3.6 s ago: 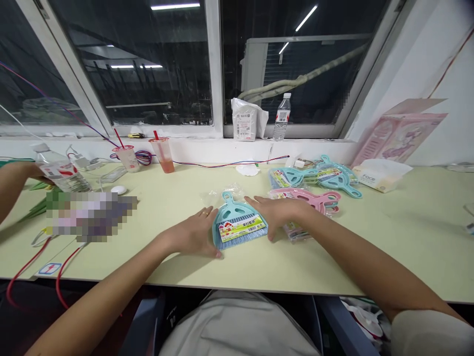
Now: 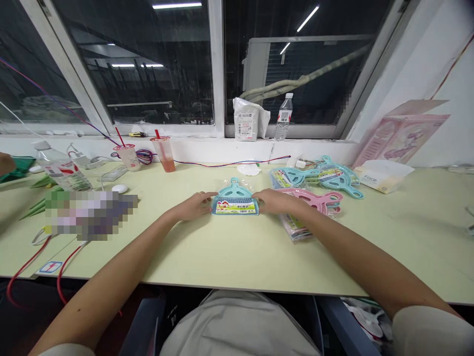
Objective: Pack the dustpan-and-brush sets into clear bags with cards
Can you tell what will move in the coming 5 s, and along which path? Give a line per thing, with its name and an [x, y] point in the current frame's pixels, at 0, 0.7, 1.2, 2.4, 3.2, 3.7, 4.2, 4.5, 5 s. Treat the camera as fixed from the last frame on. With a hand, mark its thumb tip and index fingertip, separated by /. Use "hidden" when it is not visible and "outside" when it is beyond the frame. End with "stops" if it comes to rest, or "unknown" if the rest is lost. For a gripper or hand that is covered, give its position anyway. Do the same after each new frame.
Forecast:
left hand: [215, 209]/[220, 195] [214, 206]/[213, 197] [212, 209]/[212, 213] [215, 211]/[216, 207] [214, 211]/[214, 213] [213, 208]/[211, 204] [235, 217]/[241, 209] [237, 212]/[241, 205] [229, 212]/[233, 207]
right hand: [258, 213]/[253, 207] [258, 208]/[254, 198] [260, 206]/[256, 195] [259, 211]/[255, 197] [259, 207]/[255, 198] [258, 209]/[254, 198] [258, 210]/[254, 200] [258, 210]/[254, 200] [263, 210]/[258, 203]

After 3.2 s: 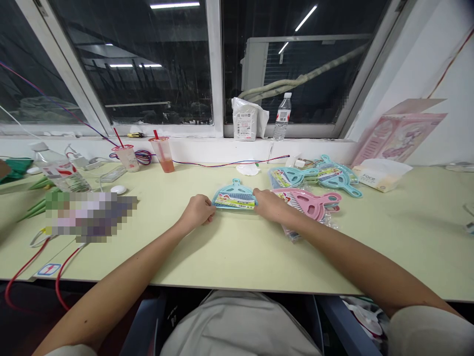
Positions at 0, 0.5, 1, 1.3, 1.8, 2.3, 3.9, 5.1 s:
left hand: [214, 211]/[213, 213] [212, 209]/[211, 204] [234, 217]/[240, 209] [236, 212]/[241, 205] [228, 212]/[232, 208] [221, 213]/[226, 206] unknown
right hand: [258, 207]/[254, 198] [257, 208]/[253, 198] [257, 210]/[253, 199] [257, 210]/[253, 200] [262, 210]/[257, 203] [263, 211]/[258, 204] [261, 223]/[261, 228] [263, 207]/[262, 212]

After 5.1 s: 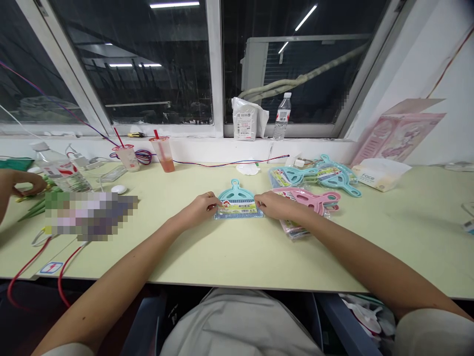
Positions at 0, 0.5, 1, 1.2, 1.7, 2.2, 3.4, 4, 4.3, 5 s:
left hand: [217, 207]/[223, 209] [217, 206]/[216, 208] [219, 209]/[237, 212] [224, 211]/[237, 212] [223, 211]/[234, 213] [219, 212]/[234, 212] [217, 205]/[220, 210] [217, 206]/[218, 213] [217, 206]/[218, 211] [219, 202]/[216, 200]
right hand: [263, 207]/[262, 211] [263, 208]/[260, 212] [257, 211]/[246, 211] [254, 214]/[239, 212] [255, 213]/[241, 213] [255, 213]/[243, 214] [268, 205]/[262, 210] [271, 204]/[264, 209] [272, 204]/[263, 208] [314, 190]/[315, 188]

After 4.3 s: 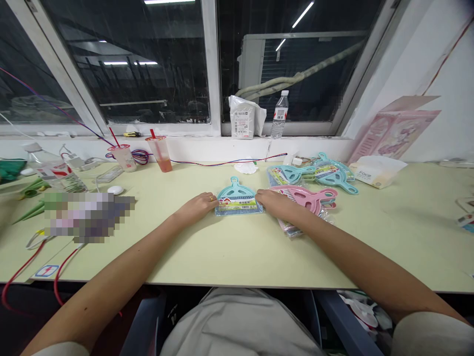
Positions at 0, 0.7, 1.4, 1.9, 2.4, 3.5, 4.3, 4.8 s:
left hand: [215, 206]/[216, 211] [217, 202]/[214, 199] [230, 182]/[233, 180] [210, 186]/[210, 189] [217, 191]/[215, 196] [219, 191]/[217, 196] [224, 186]/[229, 185] [218, 185]/[222, 188]
right hand: [270, 203]/[261, 207] [311, 188]/[312, 186] [279, 198]/[272, 197] [215, 255]/[218, 255] [222, 237]/[224, 236] [224, 234]/[226, 236] [238, 209]/[239, 209] [260, 203]/[257, 204]

